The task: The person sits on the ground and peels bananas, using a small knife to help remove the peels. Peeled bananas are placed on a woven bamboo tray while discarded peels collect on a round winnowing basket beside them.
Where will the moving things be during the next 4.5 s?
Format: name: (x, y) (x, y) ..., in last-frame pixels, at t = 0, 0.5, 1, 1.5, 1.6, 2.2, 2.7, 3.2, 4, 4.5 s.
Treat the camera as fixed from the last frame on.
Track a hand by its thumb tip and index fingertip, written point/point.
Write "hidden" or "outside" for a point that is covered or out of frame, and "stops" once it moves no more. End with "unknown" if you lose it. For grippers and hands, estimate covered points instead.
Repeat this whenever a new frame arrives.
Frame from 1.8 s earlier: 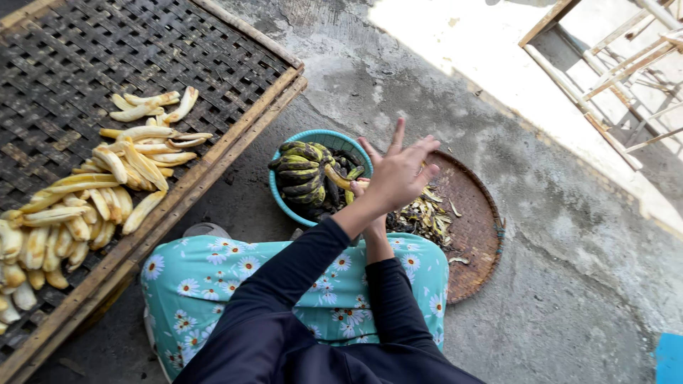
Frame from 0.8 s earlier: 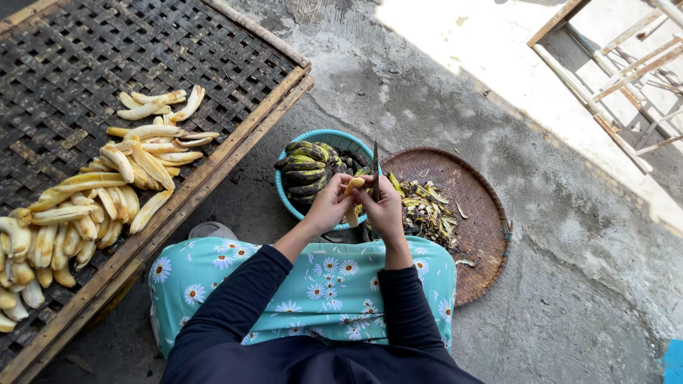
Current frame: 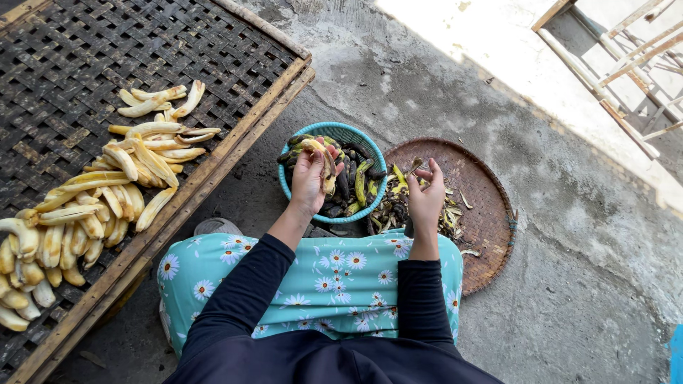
small knife: (412, 197) (419, 211) (425, 225) (386, 215) (377, 213) (316, 197) (317, 203) hidden hidden (391, 223)
yellow banana: (318, 156) (341, 174) (330, 171) (297, 168) (295, 167) (294, 163) (300, 168) (312, 175) (326, 187) (328, 178)
left hand: (318, 151)/(323, 142) (340, 167)/(342, 158) (332, 159)/(327, 142) (274, 148)/(286, 141) (274, 145)/(286, 137) (276, 142)/(290, 136) (276, 146)/(291, 140) (289, 153)/(306, 150) (306, 162)/(323, 158) (326, 156)/(336, 151)
right hand: (408, 171)/(425, 158) (354, 183)/(355, 178) (440, 176)/(445, 174) (346, 198)/(341, 171) (333, 207)/(325, 177) (330, 208)/(319, 183) (327, 210)/(320, 180) (328, 204)/(324, 175) (332, 194)/(327, 168) (344, 187)/(353, 154)

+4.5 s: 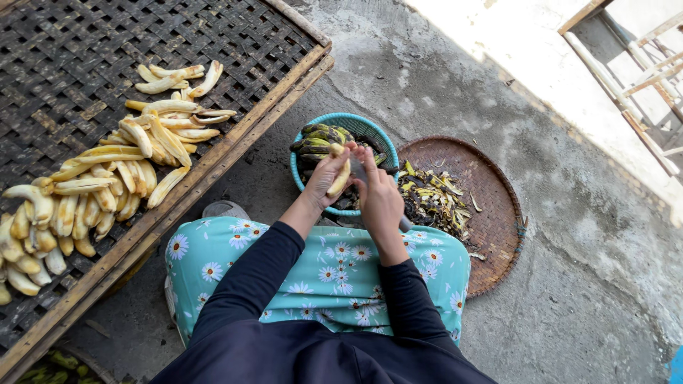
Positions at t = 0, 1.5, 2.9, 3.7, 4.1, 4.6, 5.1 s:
small knife: (402, 221) (438, 198) (359, 168) (455, 183) (386, 214) (364, 200) (399, 198)
yellow banana: (341, 171) (189, 94) stops
dark overripe banana: hidden hidden (337, 153) (360, 182) (357, 162) (353, 166) (326, 140)
left hand: (341, 148)/(351, 143) (366, 180)/(371, 174) (352, 163)/(338, 144) (363, 173)/(369, 164) (363, 168)/(361, 151) (359, 168)/(358, 153) (332, 147)/(322, 126)
right hand: (357, 181)/(369, 148) (456, 187)/(436, 176) (365, 184)/(369, 166) (456, 172)/(465, 178) (391, 183)/(399, 155) (368, 187)/(364, 161) (419, 180)/(399, 182)

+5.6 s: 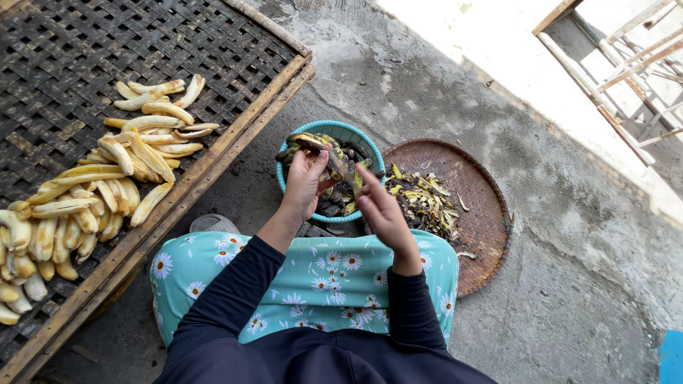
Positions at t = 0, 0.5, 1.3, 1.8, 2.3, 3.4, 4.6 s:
small knife: (339, 183) (340, 189) (416, 199) (374, 183) (394, 183) (379, 180) (380, 181)
dark overripe banana: (320, 147) (323, 148) (345, 166) (346, 172) (347, 173) (343, 178) (348, 187)
left hand: (324, 154)/(325, 146) (331, 156)/(331, 143) (348, 176)/(354, 160) (353, 183)/(350, 172) (339, 171)/(349, 158) (356, 192)/(350, 164) (342, 174)/(358, 175)
right hand: (366, 196)/(367, 165) (353, 205)/(348, 175) (420, 176)/(436, 168) (363, 182)/(364, 179) (386, 178)/(381, 181) (371, 180)/(371, 180) (369, 178)/(365, 180)

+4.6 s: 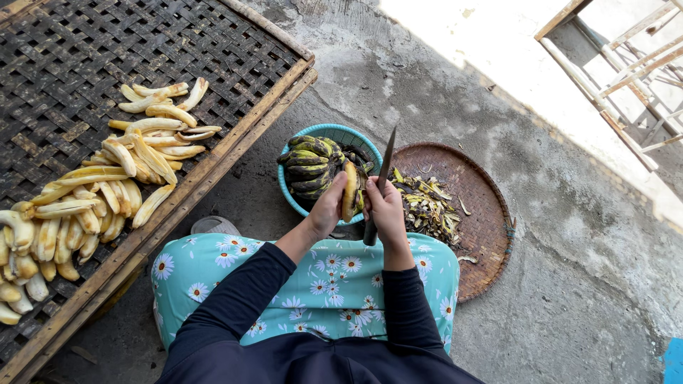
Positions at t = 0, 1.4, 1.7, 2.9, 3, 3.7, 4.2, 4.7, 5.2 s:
small knife: (381, 185) (380, 184) (413, 222) (308, 199) (309, 199) (312, 168) (379, 166) (426, 173) (425, 178)
dark overripe banana: (349, 190) (348, 192) (343, 189) (297, 174) (299, 176) (321, 196) (281, 167) (159, 124) (159, 124)
left hand: (343, 177)/(359, 178) (359, 195)/(357, 172) (348, 187)/(346, 167) (275, 146)/(289, 145) (278, 147)/(291, 148) (305, 162)/(320, 161) (275, 145)/(274, 145) (279, 123)/(276, 110) (365, 196)/(365, 192)
right hand: (370, 182)/(366, 183) (364, 188)/(364, 182) (411, 184)/(416, 176) (318, 213)/(314, 184) (319, 211)/(315, 183) (329, 197)/(326, 171) (380, 184)/(393, 152) (422, 186)/(444, 163) (420, 192)/(442, 171)

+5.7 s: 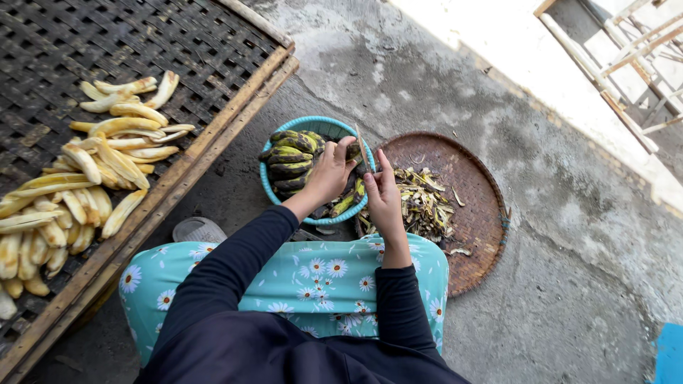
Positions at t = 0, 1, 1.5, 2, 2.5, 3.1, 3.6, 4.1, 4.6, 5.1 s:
small knife: (367, 162) (364, 186) (411, 197) (361, 174) (445, 176) (376, 183) (386, 182) (412, 185) (375, 183) (441, 188)
green-yellow mottled banana: (353, 153) (342, 169) (292, 138) (328, 162) (354, 178) (350, 190) (342, 197) (345, 193) (347, 187) (313, 162)
left hand: (354, 162)/(350, 139) (336, 174)/(340, 159) (295, 143)/(280, 122) (333, 169)/(325, 145) (345, 178)/(361, 172) (342, 177)/(354, 184) (346, 189)/(352, 175) (348, 184)/(352, 169) (353, 188)/(355, 176) (299, 151)/(302, 145)
right hand: (367, 177)/(381, 152) (377, 174)/(357, 181) (427, 185)/(409, 181) (346, 183)/(349, 174) (435, 172)/(443, 170) (363, 179)/(357, 179) (375, 178)/(370, 181) (394, 178)/(403, 166) (359, 182)/(358, 180) (426, 180)/(448, 171)

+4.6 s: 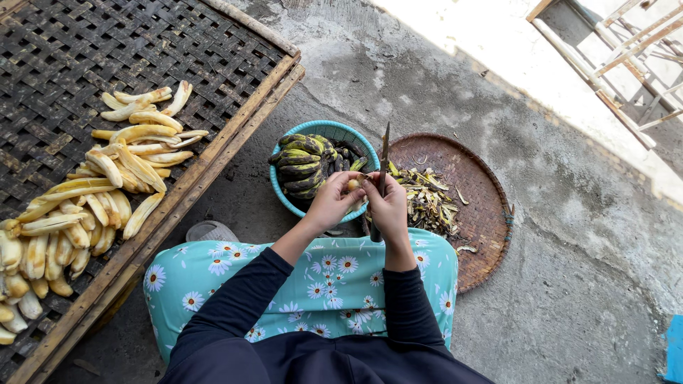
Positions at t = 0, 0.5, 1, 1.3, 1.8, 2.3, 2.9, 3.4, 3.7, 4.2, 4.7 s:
small knife: (381, 181) (444, 186) (390, 177) (352, 170) (433, 163) (345, 195) (339, 188) (326, 179) (321, 179) (430, 171) (329, 226)
green-yellow mottled banana: (353, 187) (320, 164) (342, 175) (334, 171) (328, 166) (317, 177) (315, 179) (314, 187) (311, 190) (309, 173) (292, 163)
left hand: (359, 187)/(361, 177) (306, 154)/(309, 148) (333, 164)/(332, 161) (340, 171)/(340, 168) (309, 153)/(313, 158) (294, 152)/(304, 155) (297, 148)/(319, 139) (298, 150)/(329, 141) (307, 158)/(331, 143) (291, 146)/(308, 144) (263, 144)/(286, 139)
right hand: (365, 180)/(365, 179) (430, 178)/(450, 169) (418, 171)/(426, 159) (347, 182)/(353, 170) (415, 171)/(421, 159) (324, 194)/(328, 180) (323, 188)/(323, 175) (322, 192)/(324, 181) (323, 199)/(324, 185) (420, 183)/(459, 155) (320, 208)/(325, 173)

